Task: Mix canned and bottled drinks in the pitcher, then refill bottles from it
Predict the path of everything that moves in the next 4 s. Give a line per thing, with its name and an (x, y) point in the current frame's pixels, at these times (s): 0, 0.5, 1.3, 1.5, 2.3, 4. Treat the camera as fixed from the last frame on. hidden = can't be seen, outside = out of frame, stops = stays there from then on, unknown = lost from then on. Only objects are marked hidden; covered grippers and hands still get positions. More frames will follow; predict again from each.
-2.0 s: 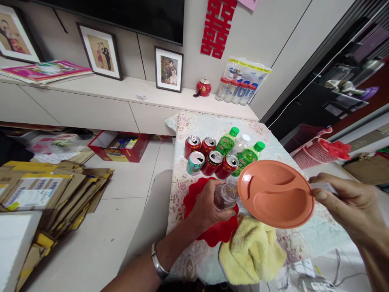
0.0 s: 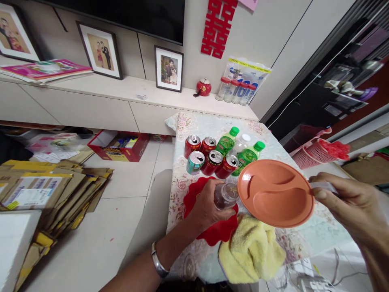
clear pitcher with orange lid: (276, 195) (276, 195) (276, 194) (276, 195) (276, 195) (285, 186)

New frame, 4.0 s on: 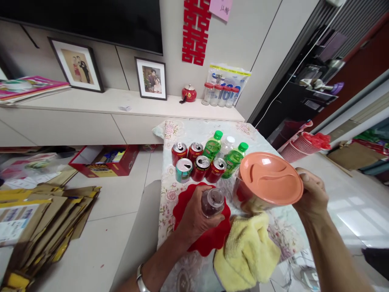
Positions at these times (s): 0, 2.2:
clear pitcher with orange lid: (266, 185) (257, 183)

